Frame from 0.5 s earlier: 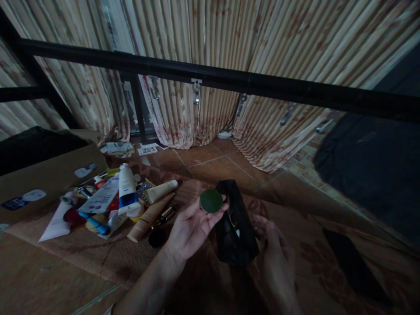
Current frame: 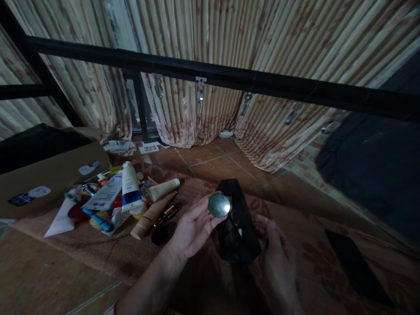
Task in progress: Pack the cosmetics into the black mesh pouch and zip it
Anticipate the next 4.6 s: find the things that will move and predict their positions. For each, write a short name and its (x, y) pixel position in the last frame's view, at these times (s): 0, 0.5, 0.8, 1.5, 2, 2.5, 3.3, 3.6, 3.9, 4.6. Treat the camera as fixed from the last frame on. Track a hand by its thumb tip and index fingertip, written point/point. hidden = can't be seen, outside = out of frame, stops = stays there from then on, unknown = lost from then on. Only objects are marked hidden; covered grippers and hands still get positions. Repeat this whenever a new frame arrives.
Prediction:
small green jar: (219, 206) (209, 205) (207, 204) (203, 206) (203, 206) (206, 207) (209, 209) stops
left hand: (209, 199)/(220, 195) (215, 207)/(216, 195) (217, 210)/(214, 194) (200, 194)/(211, 201) (199, 195)/(211, 201) (200, 194)/(211, 202) (203, 196)/(212, 204) (203, 195)/(212, 204) (205, 195)/(212, 205) (218, 210)/(214, 208)
right hand: (271, 222)/(257, 219) (269, 221)/(258, 219) (265, 222)/(257, 219) (263, 223)/(257, 219) (261, 224)/(257, 219) (260, 224)/(256, 220) stops

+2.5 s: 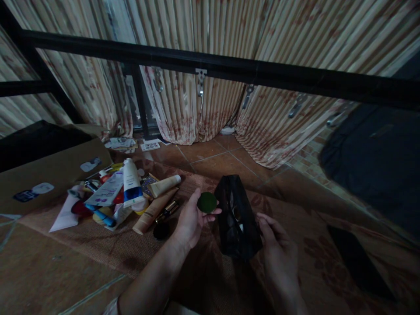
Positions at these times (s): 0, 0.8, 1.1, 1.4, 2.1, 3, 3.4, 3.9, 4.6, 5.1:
left hand: (201, 190)/(212, 197) (204, 191)/(214, 199) (204, 190)/(213, 200) (206, 191)/(214, 201) (219, 206)/(215, 204) (225, 217)/(215, 198) (225, 218)/(217, 198) (224, 216)/(216, 200) (223, 210)/(213, 199) (222, 205)/(214, 201)

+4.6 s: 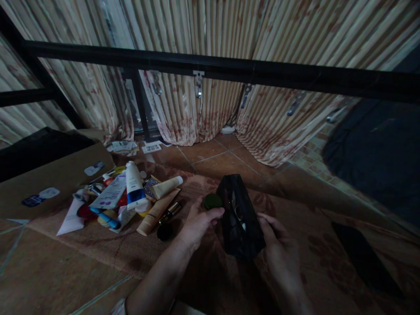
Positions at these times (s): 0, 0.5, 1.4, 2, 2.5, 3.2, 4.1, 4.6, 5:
left hand: (225, 209)/(215, 200) (223, 205)/(216, 201) (223, 202)/(218, 204) (222, 201)/(218, 203) (221, 200)/(217, 202) (224, 206)/(217, 197) (213, 202)/(216, 197) (212, 199)/(216, 188) (212, 195)/(213, 187)

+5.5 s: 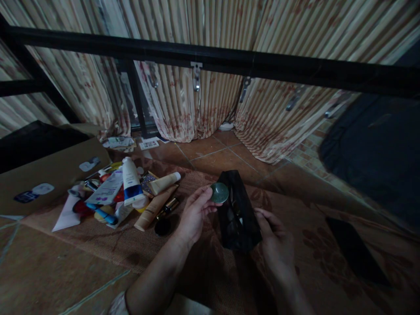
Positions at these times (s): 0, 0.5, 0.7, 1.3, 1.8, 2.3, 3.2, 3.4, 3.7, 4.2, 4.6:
small green jar: (219, 193) (221, 193) (220, 190) (234, 199) (229, 207) (217, 192) (188, 205) stops
cream tube with white cap: (165, 182) (165, 182) (165, 182) (165, 182) (165, 182) (165, 182) (165, 182) (166, 182) (167, 182) (171, 185) (196, 178)
left hand: (212, 189)/(216, 190) (214, 192)/(216, 188) (221, 197)/(219, 187) (227, 213)/(239, 193) (221, 216)/(236, 199) (215, 204)/(219, 186) (181, 198)/(181, 197) (170, 189)/(167, 179) (168, 190)/(164, 181) (178, 190)/(166, 189) (190, 183)/(193, 189)

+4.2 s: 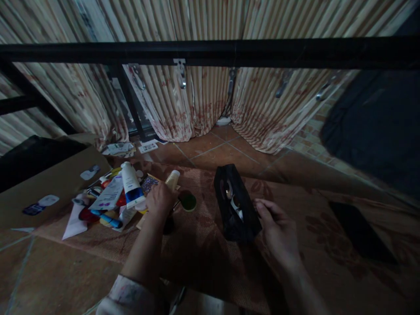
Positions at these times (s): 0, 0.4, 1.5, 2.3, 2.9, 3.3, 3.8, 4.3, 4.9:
cream tube with white cap: (170, 185) (191, 176) (183, 196) (213, 187) stops
flat white and purple tube: (110, 193) (110, 193) (110, 193) (110, 192) (158, 168) (227, 185) (277, 191) (266, 192) (247, 196)
left hand: (178, 189)/(166, 189) (188, 181)/(192, 187) (187, 192)/(189, 196) (103, 198)/(86, 197) (161, 183)/(158, 169) (230, 199)/(225, 193) (230, 196)/(226, 189) (221, 199)/(218, 187) (221, 199)/(219, 187)
right hand: (260, 203)/(255, 201) (260, 203)/(255, 201) (255, 205)/(252, 206) (254, 205)/(252, 203) (255, 202)/(252, 200) (264, 202)/(261, 196) (268, 198)/(265, 195) (259, 197)/(260, 195) (243, 204)/(245, 200)

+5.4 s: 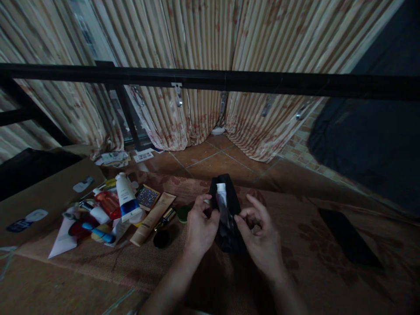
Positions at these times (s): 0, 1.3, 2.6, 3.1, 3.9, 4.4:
cream tube with white cap: (207, 203) (189, 206) (187, 211) stops
left hand: (216, 210)/(214, 199) (199, 219)/(200, 214) unknown
right hand: (240, 217)/(247, 197) (256, 210)/(256, 203) (252, 208)/(254, 205) (250, 208)/(253, 206) (246, 209)/(246, 203) (245, 210)/(245, 202)

